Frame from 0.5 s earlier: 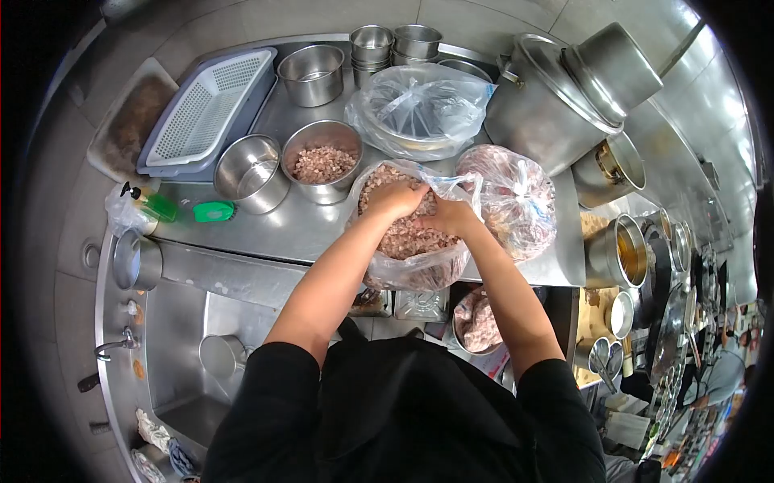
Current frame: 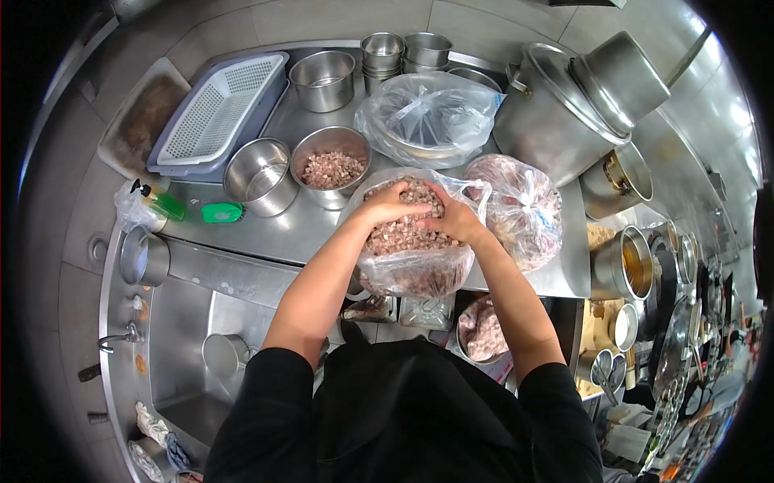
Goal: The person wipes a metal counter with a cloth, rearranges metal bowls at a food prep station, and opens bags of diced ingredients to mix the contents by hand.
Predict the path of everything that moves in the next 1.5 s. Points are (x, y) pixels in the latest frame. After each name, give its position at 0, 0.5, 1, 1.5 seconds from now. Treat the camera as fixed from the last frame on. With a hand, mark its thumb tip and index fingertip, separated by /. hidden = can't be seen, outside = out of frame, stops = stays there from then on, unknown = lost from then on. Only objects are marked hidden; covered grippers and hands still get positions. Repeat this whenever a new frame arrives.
left hand: (429, 207)/(405, 181) (425, 223)/(413, 185) (430, 220)/(412, 187) (426, 206)/(408, 187)
right hand: (419, 224)/(429, 179) (415, 234)/(431, 192) (416, 228)/(433, 196) (403, 233)/(429, 191)

